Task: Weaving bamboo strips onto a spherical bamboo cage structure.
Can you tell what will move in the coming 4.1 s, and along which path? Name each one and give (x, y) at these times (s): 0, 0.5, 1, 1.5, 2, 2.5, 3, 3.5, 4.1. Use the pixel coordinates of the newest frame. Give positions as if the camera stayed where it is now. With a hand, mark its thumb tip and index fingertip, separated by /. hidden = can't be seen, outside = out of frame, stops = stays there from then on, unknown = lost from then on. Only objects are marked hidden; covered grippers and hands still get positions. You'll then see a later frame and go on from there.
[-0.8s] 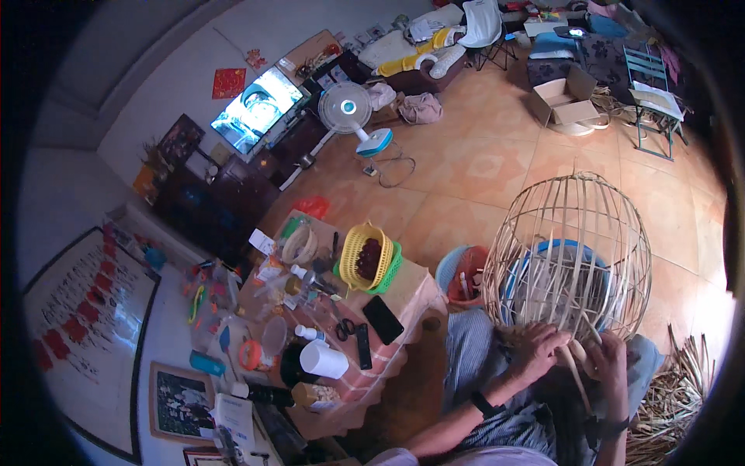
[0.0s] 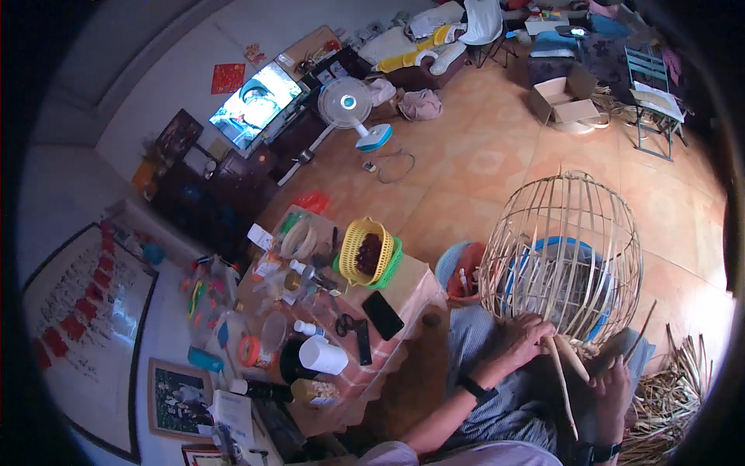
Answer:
spherical bamboo cage: (561, 259) (566, 262) (568, 264) (569, 261) (564, 262) (569, 262) (575, 265) (574, 267) (580, 269)
short bamboo strip: (562, 387) (563, 380) (574, 350) (576, 302) (560, 317) (549, 322) (556, 320) (583, 370) (595, 346)
long bamboo strip: (600, 377) (610, 372) (632, 364) (627, 334) (628, 328) (623, 339) (617, 359) (567, 362) (557, 385)
right hand: (614, 361)/(609, 364) (574, 387)/(555, 392) (605, 360)/(590, 355) (575, 302)/(577, 300) (570, 324)/(572, 322) (563, 333)/(565, 324) (565, 334)/(575, 331) (586, 369)/(594, 368) (562, 410)/(564, 405)

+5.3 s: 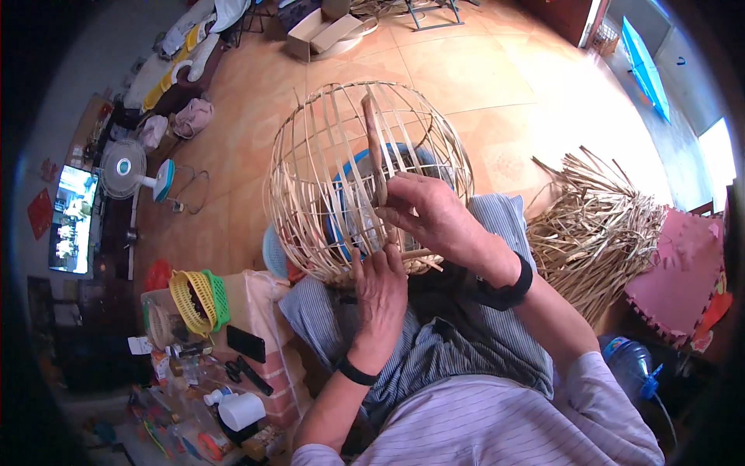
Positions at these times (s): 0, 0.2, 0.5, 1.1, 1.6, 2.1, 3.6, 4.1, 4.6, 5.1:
spherical bamboo cage: (369, 182) (371, 181) (370, 181) (368, 180) (368, 181) (367, 182) (350, 178) stops
short bamboo strip: (424, 259) (422, 260) (419, 263) (414, 267) (417, 270) (443, 282) hidden hidden hidden hidden
long bamboo strip: (377, 172) (383, 198) (376, 237) (373, 240) (414, 252) (457, 271) (445, 257) (433, 244) (433, 232) (440, 241)
left hand: (392, 266)/(389, 246) (393, 267)/(392, 259) (401, 273)/(396, 252) (400, 274)/(396, 251) (368, 269)/(373, 242) (388, 264)/(400, 244) (424, 264)/(415, 250) (424, 257)/(418, 249) (421, 256)/(417, 244) (423, 261)/(422, 236)
right hand: (384, 216)/(388, 206) (392, 229)/(402, 223) (401, 247)/(405, 239) (412, 257)/(418, 238) (439, 278)/(449, 265) (479, 254)/(476, 259) (428, 238)/(421, 230) (426, 241)/(425, 233) (433, 236)/(429, 220) (434, 245)/(436, 220)

